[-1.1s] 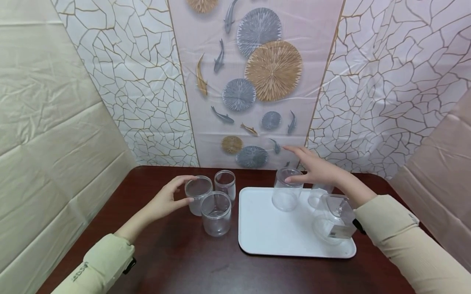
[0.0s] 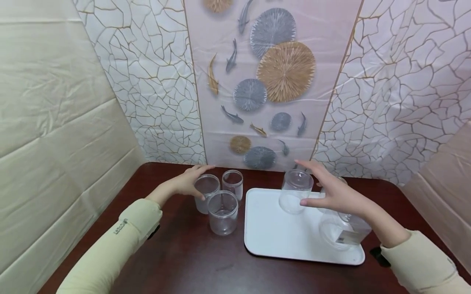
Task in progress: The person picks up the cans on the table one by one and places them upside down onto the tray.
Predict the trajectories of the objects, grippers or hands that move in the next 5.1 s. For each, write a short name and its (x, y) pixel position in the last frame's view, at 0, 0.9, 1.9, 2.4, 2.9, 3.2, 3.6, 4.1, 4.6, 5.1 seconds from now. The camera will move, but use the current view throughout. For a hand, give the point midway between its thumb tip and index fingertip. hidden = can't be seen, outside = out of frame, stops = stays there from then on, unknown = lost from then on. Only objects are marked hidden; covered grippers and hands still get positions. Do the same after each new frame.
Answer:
wide frosted plastic jar: (208, 194) (208, 194) (206, 192) (203, 188) (201, 184) (200, 176) (196, 168) (195, 159) (206, 159) (220, 164)
left hand: (215, 182) (220, 190) (217, 189) (211, 183) (206, 179) (204, 172) (198, 164) (195, 157) (203, 157) (215, 161)
right hand: (300, 181) (294, 190) (288, 187) (288, 185) (288, 185) (288, 185) (289, 182) (290, 177) (290, 177) (286, 177)

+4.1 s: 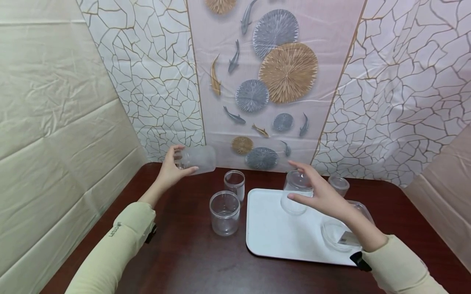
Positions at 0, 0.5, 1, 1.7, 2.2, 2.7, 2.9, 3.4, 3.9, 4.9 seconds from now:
wide frosted plastic jar: (197, 159) (208, 159) (222, 164) (239, 175) (247, 182) (254, 190) (256, 192) (259, 194) (261, 197) (262, 202)
left hand: (197, 158) (205, 157) (218, 162) (233, 173) (241, 178) (247, 185) (250, 187) (252, 188) (254, 192) (250, 199)
right hand: (293, 178) (292, 178) (288, 178) (284, 178) (281, 179) (278, 178) (276, 180) (274, 183) (275, 188) (276, 190)

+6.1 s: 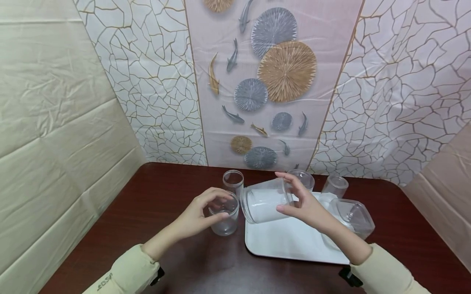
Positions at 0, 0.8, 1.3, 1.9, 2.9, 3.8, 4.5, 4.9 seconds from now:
wide frosted plastic jar: (266, 201) (275, 200) (281, 202) (287, 206) (295, 218) (299, 223) stops
left hand: (235, 206) (221, 213) (219, 213) (219, 213) (217, 215) (216, 218) stops
right hand: (280, 189) (283, 188) (283, 192) (286, 196) (292, 209) (295, 215) stops

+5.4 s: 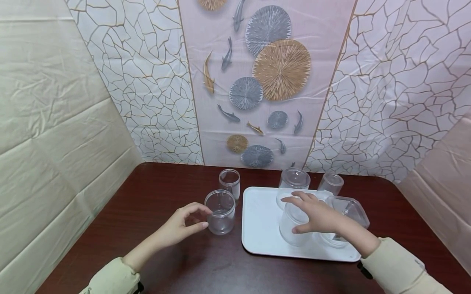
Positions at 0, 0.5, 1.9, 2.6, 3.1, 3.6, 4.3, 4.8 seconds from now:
tall narrow clear plastic jar: (230, 185) (230, 185) (230, 185) (230, 185) (230, 185) (228, 182) (223, 178) (222, 172)
left hand: (215, 217) (215, 207) (238, 171) (248, 179) (243, 185) (239, 185) (232, 173) (228, 168)
right hand: (292, 214) (292, 209) (287, 201) (287, 201) (286, 201) (285, 200) (285, 198) (286, 192)

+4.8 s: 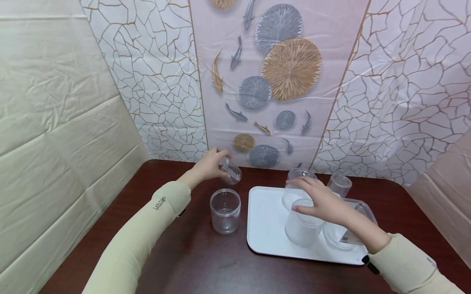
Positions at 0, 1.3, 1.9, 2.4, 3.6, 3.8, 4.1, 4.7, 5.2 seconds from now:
tall narrow clear plastic jar: (230, 171) (237, 158) (245, 160) (253, 165) (276, 190) (276, 189) (276, 187) stops
left hand: (235, 167) (238, 156) (241, 156) (246, 161) (268, 183) stops
right hand: (294, 193) (305, 170) (307, 164) (301, 164) (292, 167) (292, 168) (290, 172) (291, 175) (289, 176)

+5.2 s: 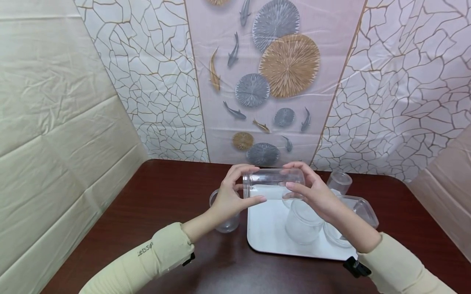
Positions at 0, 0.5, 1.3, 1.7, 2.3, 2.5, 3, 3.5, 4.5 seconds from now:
left hand: (266, 183) (264, 186) (257, 185) (250, 186) (238, 192) (235, 194) (232, 201) (217, 209) (212, 218)
right hand: (287, 175) (287, 176) (288, 177) (288, 177) (287, 178) (286, 178) (281, 175) (275, 174) (269, 182)

